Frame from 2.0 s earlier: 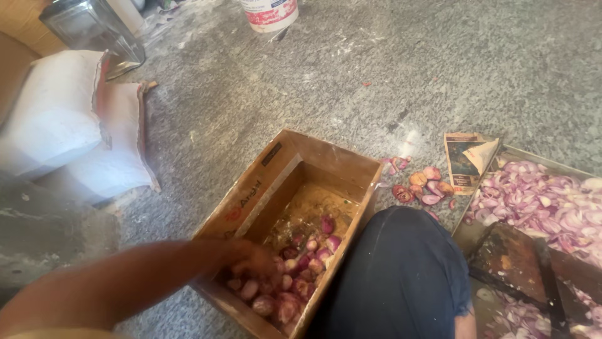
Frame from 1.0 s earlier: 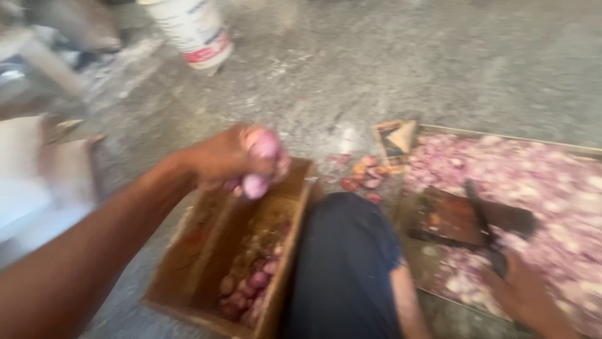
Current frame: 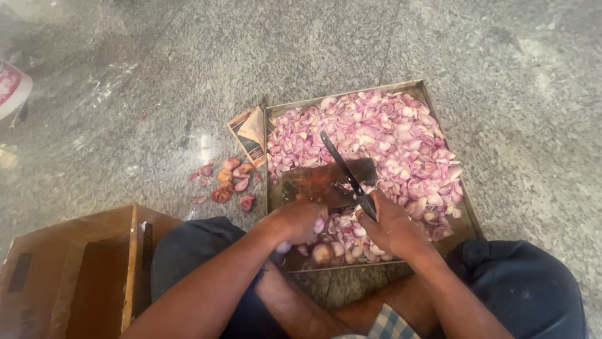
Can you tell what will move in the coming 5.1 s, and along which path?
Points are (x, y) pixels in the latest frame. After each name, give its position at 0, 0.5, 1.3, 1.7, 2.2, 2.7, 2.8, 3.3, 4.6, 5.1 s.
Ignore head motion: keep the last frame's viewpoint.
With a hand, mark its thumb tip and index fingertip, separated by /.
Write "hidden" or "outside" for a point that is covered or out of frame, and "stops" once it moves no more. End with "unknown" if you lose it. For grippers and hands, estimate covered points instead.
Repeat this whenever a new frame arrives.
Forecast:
black-handled knife: (348, 174) (331, 202) (308, 192) (307, 196) (310, 198) (310, 197) (307, 199) (302, 193) (304, 194) (298, 202)
peeled red onion: (319, 224) (319, 205) (300, 192) (306, 186) (308, 187) (305, 192) (305, 192) (301, 187) (307, 186) (301, 188)
left hand: (312, 233)/(321, 221) (309, 208)/(314, 197) (296, 190)/(296, 187) (299, 184)/(300, 187) (300, 185)/(300, 187) (299, 183)/(300, 182) (297, 187)/(299, 185) (294, 181)/(296, 182) (301, 179)/(303, 180) (296, 183)/(296, 184)
right hand: (361, 216)/(368, 202) (345, 242)/(355, 225) (316, 215)/(321, 203) (314, 214)/(318, 206) (312, 213)/(316, 203) (324, 224)/(327, 206) (320, 227)/(323, 209) (311, 212)/(316, 204) (311, 213)/(319, 198) (304, 216)/(311, 201)

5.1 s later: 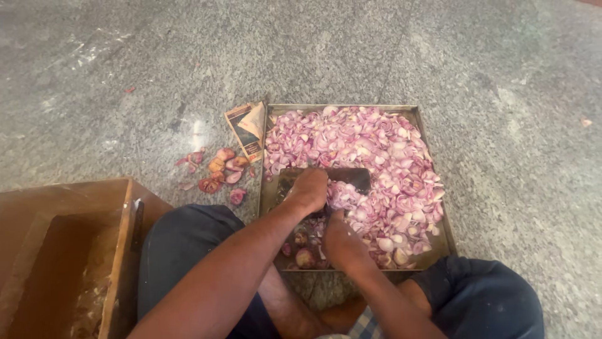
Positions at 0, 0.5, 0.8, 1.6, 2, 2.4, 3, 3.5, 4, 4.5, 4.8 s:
black-handled knife: (327, 207) (339, 218) (376, 201) (333, 206) (333, 207) (335, 197) (329, 207) (336, 203) (324, 206) (322, 203) (320, 195)
peeled red onion: (305, 257) (305, 257) (309, 241) (318, 199) (322, 198) (327, 197) (328, 194) (325, 198) (321, 196) (321, 193) (320, 187)
left hand: (322, 185)/(321, 186) (323, 237)/(323, 231) (326, 266)/(325, 262) (322, 200)/(319, 193) (322, 197)/(322, 197) (327, 195)/(325, 195) (328, 192)/(326, 195) (329, 197)/(323, 196) (314, 188)/(314, 187) stops
right hand: (336, 224)/(342, 208) (352, 248)/(355, 231) (383, 240)/(391, 223) (341, 246)/(352, 219) (343, 238)/(348, 222) (342, 223)/(346, 215) (333, 221)/(339, 207) (348, 233)/(354, 212) (335, 230)/(338, 221) (331, 226)/(339, 210) (323, 223)/(332, 208)

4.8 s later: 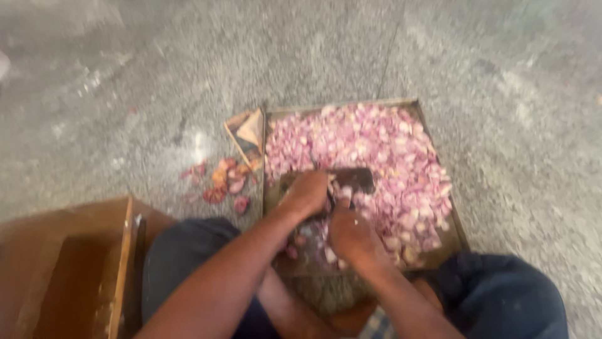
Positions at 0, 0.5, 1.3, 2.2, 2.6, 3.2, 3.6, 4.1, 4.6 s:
black-handled knife: (330, 197) (324, 197) (325, 201) (314, 207) (310, 216) (341, 217) (349, 191) (352, 205) (338, 210)
peeled red onion: (330, 188) (327, 189) (325, 191) (318, 190) hidden hidden hidden hidden hidden
peeled red onion: hidden hidden hidden hidden (260, 256) (305, 217) (334, 193) (336, 195) (339, 196)
left hand: (327, 188)/(323, 189) (332, 197)/(324, 192) (320, 188)/(316, 186) (310, 190)/(309, 188) (291, 207)/(287, 195) (292, 257)/(290, 251) (335, 194)/(330, 190) (337, 194)/(339, 195) (327, 202)/(328, 201)
right hand: (336, 225)/(344, 209) (332, 213)/(337, 208) (339, 229)/(345, 211) (319, 230)/(328, 213) (334, 252)/(338, 229) (351, 259)/(363, 232) (360, 236)/(373, 211) (372, 235)/(375, 221) (343, 221)/(347, 207)

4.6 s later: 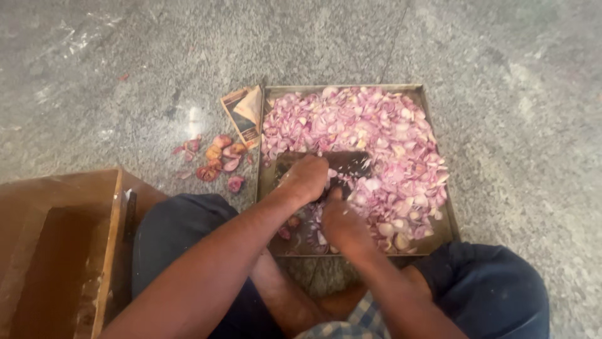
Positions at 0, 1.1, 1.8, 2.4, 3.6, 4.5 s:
black-handled knife: (328, 187) (319, 189) (314, 194) (313, 189) (305, 199) (322, 182)
peeled red onion: (330, 174) (317, 176) (317, 176) (314, 176) (308, 180) hidden
peeled red onion: (293, 221) (293, 221) (293, 221) (293, 221) (293, 221) (297, 183)
left hand: (319, 180)/(319, 178) (309, 178)/(308, 175) (314, 172)/(311, 169) (308, 168)/(308, 170) (299, 180)/(299, 175) (294, 192)/(293, 185)
right hand: (332, 198)/(338, 186) (330, 218)/(335, 204) (320, 208)/(328, 195) (317, 216)/(329, 195) (310, 219)/(319, 207) (331, 225)/(341, 202)

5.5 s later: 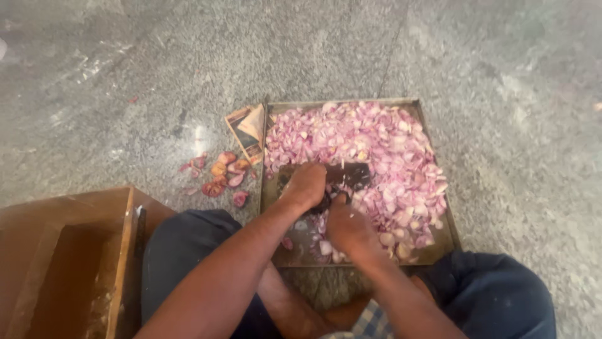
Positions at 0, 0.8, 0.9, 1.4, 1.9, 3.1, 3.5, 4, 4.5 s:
black-handled knife: (330, 194) (331, 199) (329, 198) (326, 200) (322, 202) (323, 206) (344, 211) (333, 202) (344, 195)
small peeled red onion: (287, 243) (287, 243) (287, 243) (287, 243) (287, 243) (287, 243) (297, 228) (309, 211) hidden
left hand: (322, 181)/(320, 179) (320, 182)/(322, 180) (321, 182)/(323, 179) (325, 183)/(320, 182) (321, 185)/(319, 184) (299, 207)/(298, 201) (302, 238)/(297, 237) (306, 223)/(304, 217) (293, 236)/(284, 233)
right hand: (335, 217)/(341, 207) (344, 226)/(347, 211) (341, 222)/(345, 208) (335, 215)/(341, 205) (328, 227)/(337, 214) (339, 235)/(341, 216) (349, 243)/(360, 227) (337, 238)/(347, 224) (348, 233)/(359, 227)

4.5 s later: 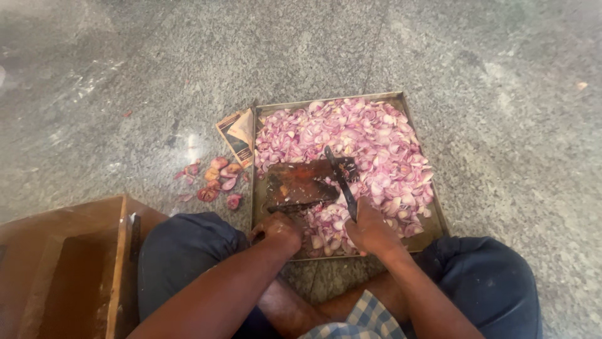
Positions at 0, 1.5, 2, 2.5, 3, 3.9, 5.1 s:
black-handled knife: (341, 184) (319, 193) (316, 189) (314, 194) (312, 197) (352, 166) (354, 165)
left hand: (296, 229)/(287, 227) (306, 180)/(307, 179) (309, 182)/(308, 180) (304, 183)/(305, 181) (301, 185)/(304, 181) (289, 210)/(296, 168) (274, 291)/(271, 292)
right hand: (348, 220)/(358, 214) (334, 223)/(336, 202) (325, 211)/(330, 204) (318, 214)/(323, 203) (321, 220)/(327, 203) (368, 203)/(376, 185) (362, 209)/(371, 190)

